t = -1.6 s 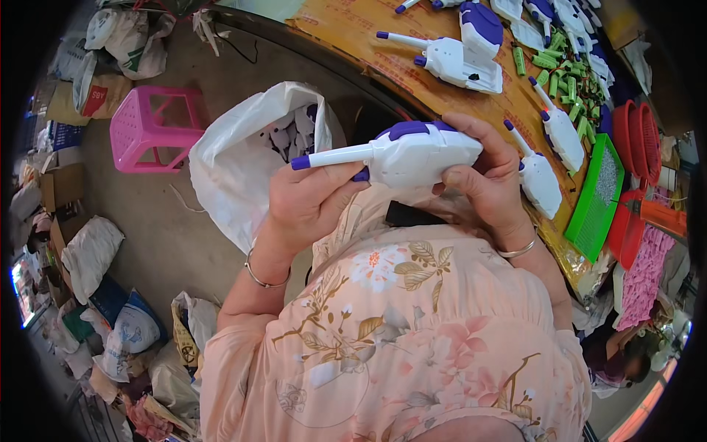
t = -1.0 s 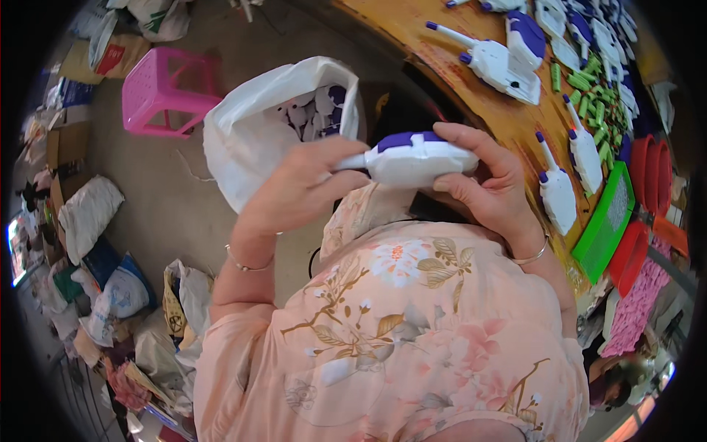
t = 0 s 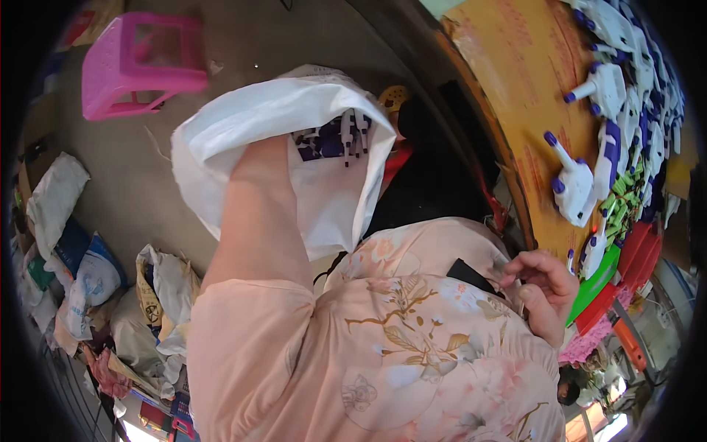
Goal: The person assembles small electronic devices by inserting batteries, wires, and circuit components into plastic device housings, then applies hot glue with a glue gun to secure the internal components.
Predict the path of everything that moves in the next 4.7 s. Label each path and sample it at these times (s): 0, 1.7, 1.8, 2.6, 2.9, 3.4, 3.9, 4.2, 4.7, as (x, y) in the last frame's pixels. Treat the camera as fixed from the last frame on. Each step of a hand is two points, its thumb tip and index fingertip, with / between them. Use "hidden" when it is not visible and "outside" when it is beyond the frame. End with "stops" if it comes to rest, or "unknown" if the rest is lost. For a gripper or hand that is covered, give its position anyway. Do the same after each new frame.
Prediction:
white and purple plastic device: hidden (522, 268) (523, 268) (508, 264) (463, 270) (262, 148) hidden hidden hidden
orange electric screwdriver: (629, 343) (629, 343) (629, 343) (629, 343) (629, 343) (629, 343) (629, 343) (629, 343) (630, 320)
left hand: (311, 100)/(306, 96) (459, 293)/(471, 270) (468, 290)/(477, 269) (422, 282)/(417, 277) (410, 277)/(431, 239) (255, 152)/(245, 151) (297, 115)/(293, 110) (530, 235)/(539, 222) (570, 236)/(594, 234)
right hand: (520, 295)/(522, 255) (516, 294)/(541, 248) (519, 295)/(544, 248) (501, 287)/(528, 246) (471, 303)/(505, 262) (497, 316)/(511, 293) (511, 314)/(523, 299) (578, 343)/(589, 340) (637, 310)/(649, 303)

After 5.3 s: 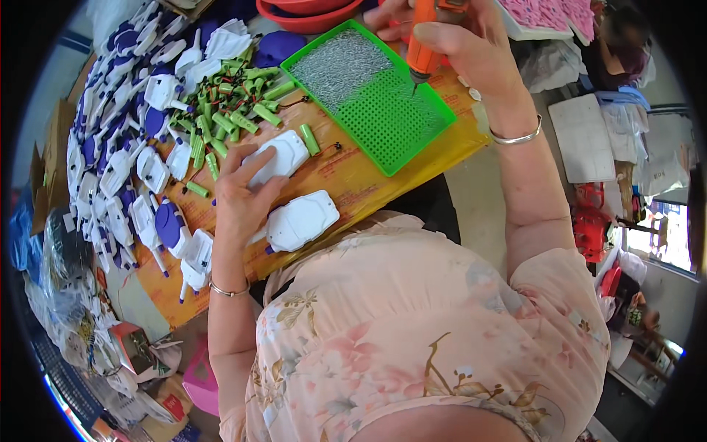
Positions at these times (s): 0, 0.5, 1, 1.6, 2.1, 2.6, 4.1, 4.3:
white and purple plastic device: (278, 157) (283, 157) (284, 157) (293, 155) (294, 157) (295, 156) (279, 160) (279, 160)
white and purple plastic device: (300, 221) (300, 221) (300, 221) (300, 221) (300, 221) (300, 221) (321, 197) (319, 196)
orange electric screwdriver: (424, 39) (425, 35) (420, 33) (413, 41) (291, 78) (294, 80) (431, 38) (428, 38)
left hand: (279, 181)/(272, 151) (285, 181)/(274, 152) (285, 183)/(277, 152) (289, 183)/(280, 154) (294, 181)/(288, 153) (296, 180)/(291, 152) (304, 236)/(304, 200) (312, 235)/(309, 199)
right hand: (421, 24)/outside (390, 10)/(407, 17) (389, 12)/(404, 23) (387, 3)/(394, 8) (253, 105)/(279, 76) (259, 100)/(282, 81) (404, 23)/(419, 28) (400, 18)/(415, 24)

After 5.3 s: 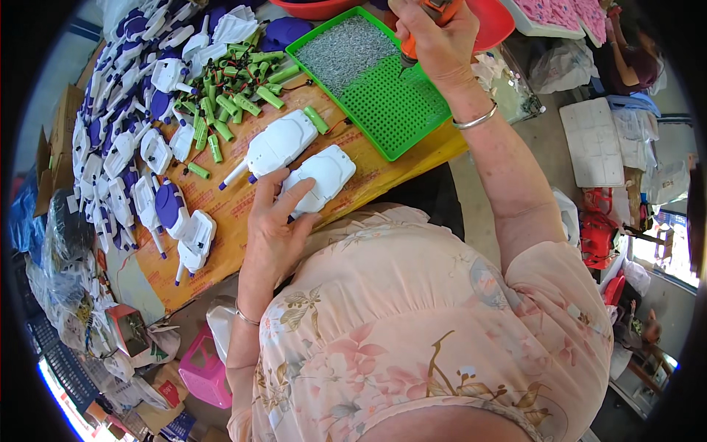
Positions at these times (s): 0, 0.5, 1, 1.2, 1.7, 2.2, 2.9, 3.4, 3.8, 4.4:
white and purple plastic device: (279, 144) (279, 144) (279, 144) (279, 144) (279, 144) (279, 144) (279, 144) (283, 142) (284, 140) (265, 158)
orange electric screwdriver: (425, 22) (425, 26) (426, 34) (406, 54) (382, 62) (379, 66) outside stops
right hand: outside outside outside (334, 81)/(355, 45) (300, 131)/(328, 87) (300, 137)/(325, 110) (381, 85)/(401, 20) (353, 190)/(304, 154) (345, 188)/(306, 157) (293, 167)/(266, 136)

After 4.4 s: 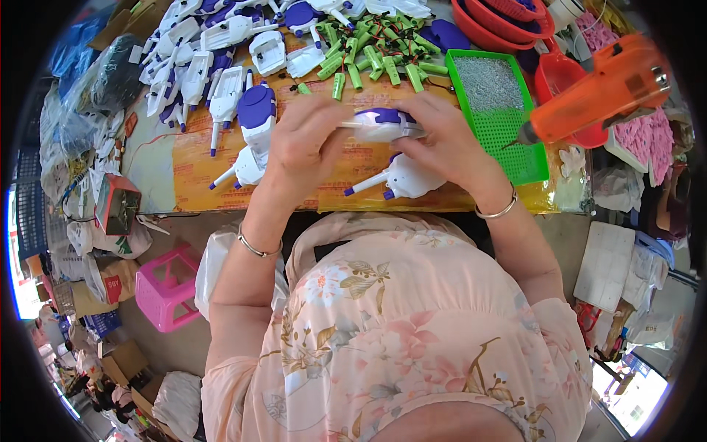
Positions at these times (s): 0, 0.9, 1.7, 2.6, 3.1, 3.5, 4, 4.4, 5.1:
white and purple plastic device: (381, 124) (397, 147) (398, 122) (319, 167) (210, 291) (262, 263) hidden hidden hidden
white and purple plastic device: (413, 176) (413, 176) (409, 173) (292, 145) (226, 287) hidden hidden hidden hidden
open white device housing: (252, 165) (252, 165) (252, 165) (252, 165) (252, 165) (252, 165) (252, 165) (338, 169) (375, 163)
green battery with wires: (442, 118) (442, 118) (442, 118) (442, 118) (442, 118) (442, 118) (442, 118) (435, 129) (421, 150)
left hand: (341, 128)/(347, 111) (354, 148)/(354, 147) (367, 185)/(368, 164) (270, 214)/(275, 220) (205, 321)/(218, 332) (263, 264)/(268, 270) (251, 198)/(236, 171) (321, 193)/(308, 157) (368, 186)/(367, 157)
right hand: (400, 147)/(395, 106) (416, 171)/(418, 129) (415, 142)/(413, 107) (454, 142)/(460, 115) (410, 156)/(410, 150) (412, 169)/(411, 163) (397, 176)/(397, 170) (446, 125)/(448, 116) (415, 157)/(402, 126)

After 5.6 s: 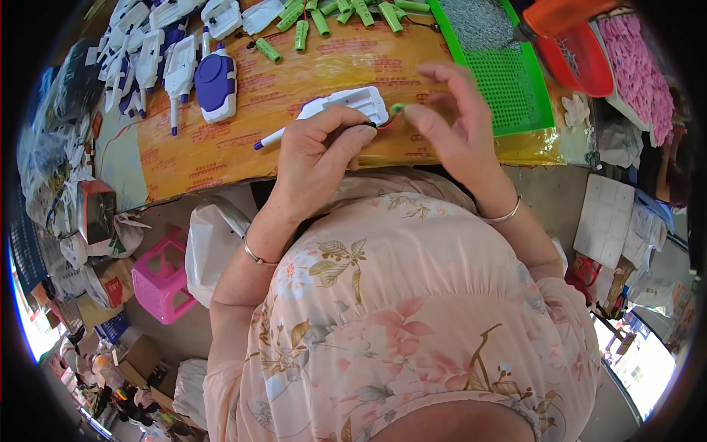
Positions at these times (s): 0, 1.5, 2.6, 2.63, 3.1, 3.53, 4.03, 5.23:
green battery with wires: (399, 110) hidden hidden hidden (399, 136) (381, 122) (359, 105) (360, 105)
left hand: (367, 132)/(370, 131) (348, 144)/(346, 125) (351, 139)/(351, 125) (351, 139)/(350, 125) (337, 141)/(334, 105) (332, 149)/(338, 102) (335, 149)/(342, 93) (346, 136)/(351, 110)
right hand: (408, 114)/(405, 86) (379, 121)/(378, 122) (368, 128)/(371, 128) (367, 127)/(370, 127) (405, 135)/(396, 103) (397, 134)/(392, 123) (379, 129)/(376, 122) (381, 108)/(383, 99)

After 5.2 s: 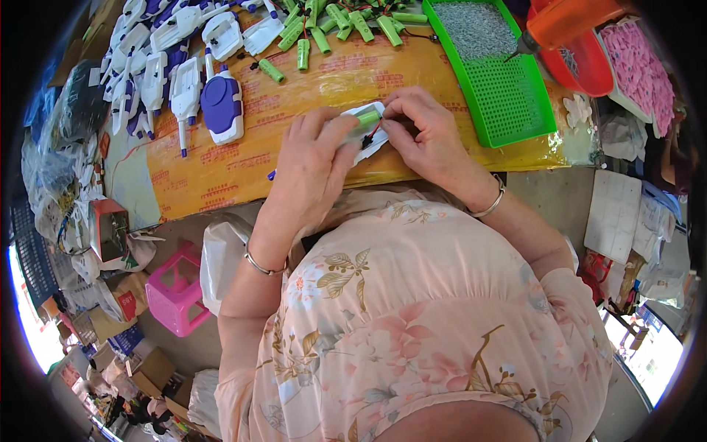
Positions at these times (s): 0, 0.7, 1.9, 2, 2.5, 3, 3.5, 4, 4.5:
open white device housing: (359, 133) (364, 129) (349, 143) (348, 143) (351, 143) (351, 139) stops
green battery with wires: (366, 120) (373, 119) (369, 113) (368, 113) (367, 118) (348, 123) stops
purple-faced white device housing: (222, 107) (222, 107) (222, 107) (222, 107) (222, 107) (222, 107) (229, 105) (259, 115) (253, 111)
green battery with wires: (272, 70) (272, 70) (272, 70) (272, 70) (272, 70) (272, 70) (272, 70) (313, 69) (365, 72)
left hand: (353, 152)/(357, 126) (352, 128)/(363, 111) (351, 120)/(352, 110) (352, 122)/(355, 112) (347, 127)/(358, 116) (330, 125)/(334, 118) (232, 80)/(215, 76) (276, 120)/(247, 92) (256, 136)/(243, 71)
right hand: (386, 123)/(388, 114) (379, 135)/(386, 116) (380, 141)/(379, 126) (380, 144)/(379, 129) (383, 130)/(380, 115) (365, 114)/(370, 109) (374, 119)/(373, 101) (274, 73)/(277, 60) (374, 82)/(359, 73)

